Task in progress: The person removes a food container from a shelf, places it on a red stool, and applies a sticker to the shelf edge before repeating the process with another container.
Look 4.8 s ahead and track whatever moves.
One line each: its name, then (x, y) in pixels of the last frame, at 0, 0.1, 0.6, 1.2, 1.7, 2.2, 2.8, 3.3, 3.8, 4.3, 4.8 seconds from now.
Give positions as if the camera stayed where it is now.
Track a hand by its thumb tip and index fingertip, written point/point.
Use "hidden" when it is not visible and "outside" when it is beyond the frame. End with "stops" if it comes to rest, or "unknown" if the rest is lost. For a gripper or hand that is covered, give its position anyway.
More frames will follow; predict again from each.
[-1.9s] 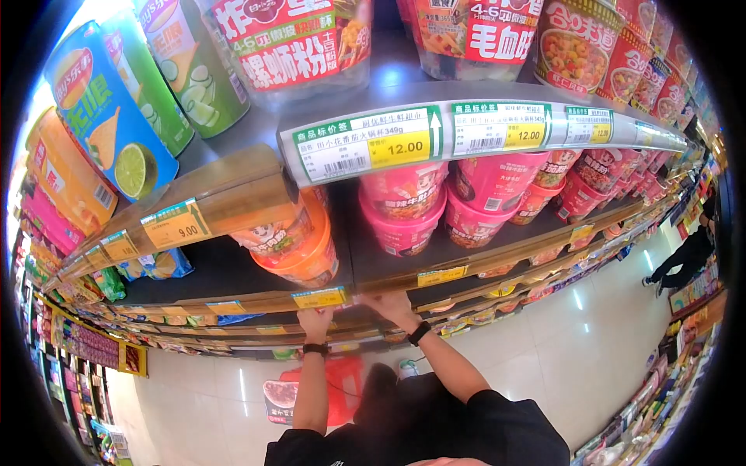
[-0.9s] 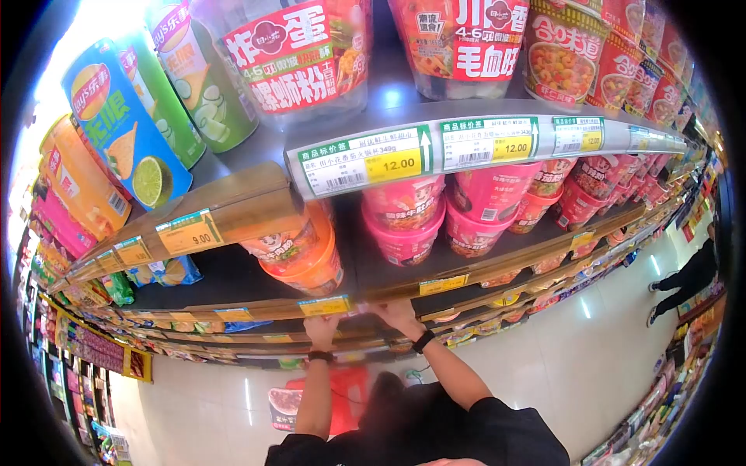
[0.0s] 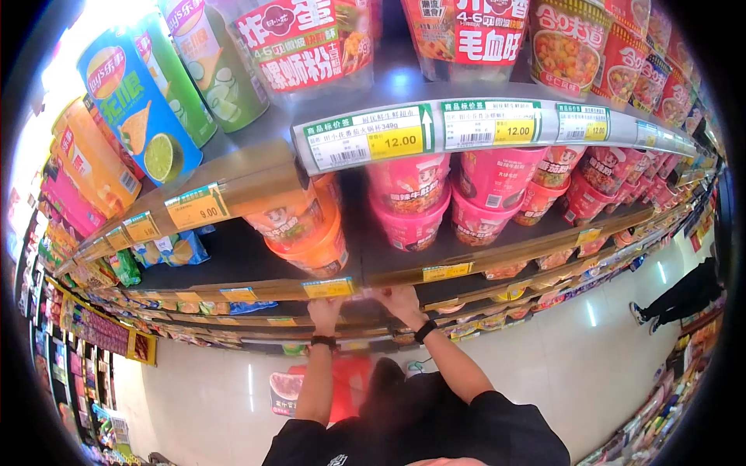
black and red rice meal box with chicken picture: (362, 294) (363, 293) (360, 294) (360, 293) (366, 303) (355, 317) (302, 338) (296, 346) (295, 379) (260, 400) (254, 401)
left hand: (344, 293)/(330, 294) (343, 293)/(330, 295) (343, 293)/(333, 292) (340, 297)/(331, 296) (341, 303)/(331, 291) (343, 332)/(334, 317) (308, 356)/(304, 349) (304, 368)/(309, 372) (305, 399)/(316, 404) (279, 417)/(284, 417) (283, 415)/(284, 420)
right hand: (371, 294)/(382, 290) (371, 295)/(384, 291) (372, 293)/(383, 289) (372, 294)/(383, 291) (381, 309)/(392, 291) (382, 341)/(400, 305) (351, 357)/(350, 332) (347, 354)/(339, 333) (335, 371)/(322, 348) (293, 385)/(275, 369) (285, 387)/(269, 374)

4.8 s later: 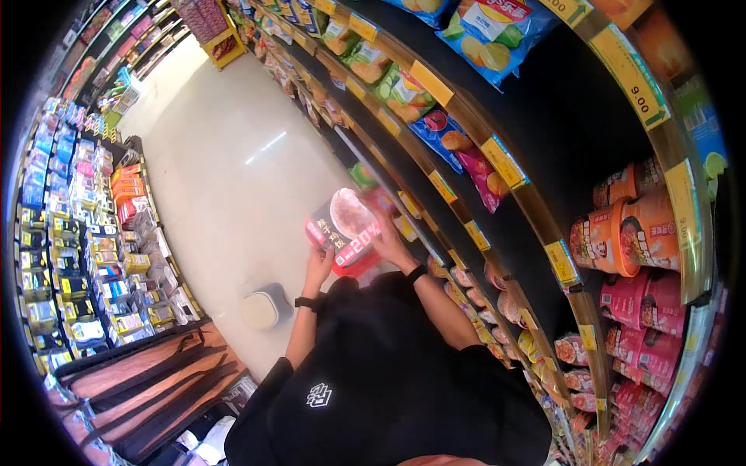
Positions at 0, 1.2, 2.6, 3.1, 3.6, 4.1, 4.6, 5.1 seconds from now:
black and red rice meal box with shredded pork picture: hidden (555, 270) hidden hidden hidden hidden (552, 315) (544, 322)
left hand: (333, 246)/(324, 248) (368, 245)/(356, 220) (527, 306)/(536, 277) (536, 288)/(533, 280) (520, 276)/(521, 266) (524, 275)/(519, 261) (523, 290)/(526, 267) (508, 307)/(515, 279)
right hand: (374, 234)/(374, 208) (397, 271)/(398, 255) (555, 322)/(560, 318) (556, 316)/(561, 313) (551, 309)/(556, 305) (537, 299)/(544, 297) (550, 330)/(556, 326) (528, 346)/(538, 338)

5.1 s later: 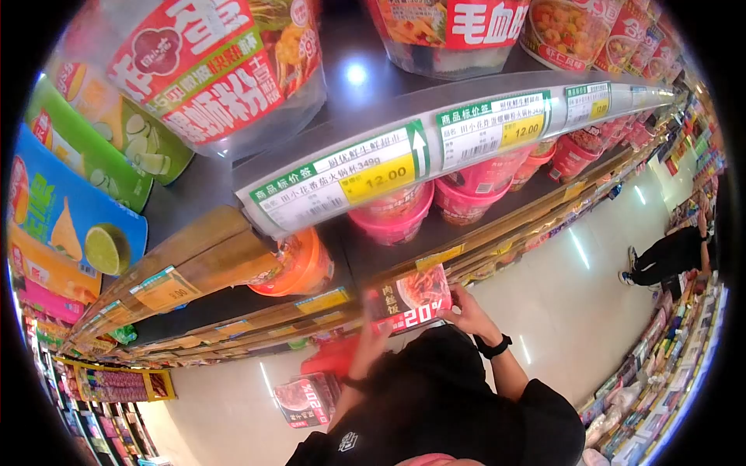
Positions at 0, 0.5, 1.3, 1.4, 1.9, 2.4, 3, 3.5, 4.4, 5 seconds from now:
black and red rice meal box with shredded pork picture: (408, 299) (399, 304) (401, 304) (401, 305) (377, 323) (356, 345) (378, 324) (386, 318) (324, 372) (282, 417)
left hand: (389, 323)/(371, 301) (368, 315)/(368, 307) (368, 308)/(368, 301) (369, 310)/(371, 303) (353, 337)/(359, 329) (343, 361)/(349, 350) (349, 330)/(362, 326) (353, 324)/(365, 321) (315, 385)/(322, 373) (291, 429)/(298, 418)
right hand: (438, 312)/(441, 292) (424, 318)/(429, 293) (425, 314)/(427, 289) (424, 316)/(427, 288) (412, 337)/(400, 302) (382, 351)/(368, 323) (402, 311)/(397, 299) (407, 316)/(403, 300) (349, 362)/(341, 347) (297, 402)/(287, 388)

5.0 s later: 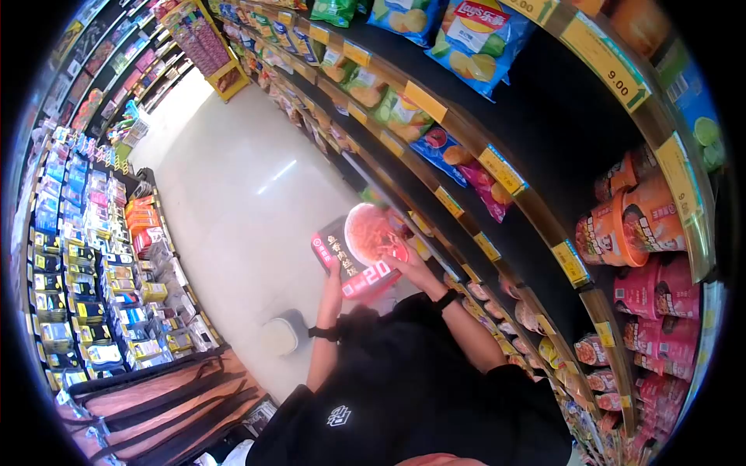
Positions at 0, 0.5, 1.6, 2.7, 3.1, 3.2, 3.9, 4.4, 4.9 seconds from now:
black and red rice meal box with shredded pork picture: (359, 248) (350, 252) (376, 249) (556, 318) hidden hidden hidden hidden hidden
left hand: (335, 259)/(344, 256) (308, 266)/(326, 255) (346, 261)/(351, 254) (551, 307)/(556, 293) (549, 289)/(547, 281) (547, 284)/(544, 277) (538, 268)/(536, 259) (537, 280)/(536, 270) (515, 299)/(520, 280)
right hand: (387, 256)/(390, 235) (383, 251)/(384, 237) (407, 266)/(415, 240) (567, 329)/(577, 326) (566, 320)/(576, 319) (564, 317)/(575, 317) (554, 300)/(556, 298) (556, 301)/(561, 297) (553, 294)/(562, 288)

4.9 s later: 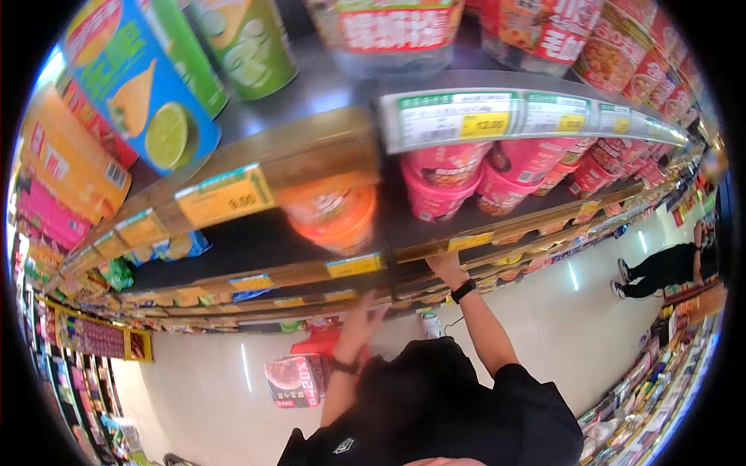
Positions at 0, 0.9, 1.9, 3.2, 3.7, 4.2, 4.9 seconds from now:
black and red rice meal box with chicken picture: (293, 381) (287, 390) (358, 309) hidden hidden hidden hidden
left hand: (383, 308)/(373, 293) (305, 400)/(301, 401) (366, 346)/(342, 319) (412, 265)/(407, 259) stops
right hand: (422, 252)/(424, 238) (291, 382)/(277, 362) (385, 323)/(393, 286) (451, 252)/(452, 243) (451, 252)/(452, 243) (443, 251)/(451, 242) (443, 253)/(450, 246)

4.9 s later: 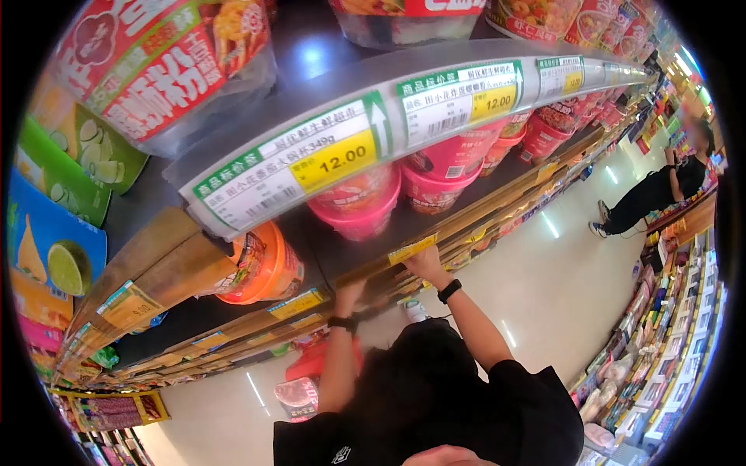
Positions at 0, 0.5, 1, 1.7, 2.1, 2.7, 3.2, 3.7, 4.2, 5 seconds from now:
left hand: (369, 272)/(360, 264) (369, 271)/(362, 265) (374, 268)/(364, 261) (371, 272)/(360, 263) (372, 270)/(361, 262) (374, 269)/(363, 262) (372, 270)/(361, 265) (347, 323)/(320, 308) (278, 402)/(267, 404) (320, 414)/(312, 413)
right hand: (396, 255)/(403, 246) (400, 253)/(404, 243) (400, 254)/(405, 244) (398, 255)/(409, 240) (397, 255)/(406, 241) (398, 255)/(407, 244) (402, 253)/(407, 243) (360, 302)/(373, 282) (313, 373)/(300, 359) (301, 397)/(294, 384)

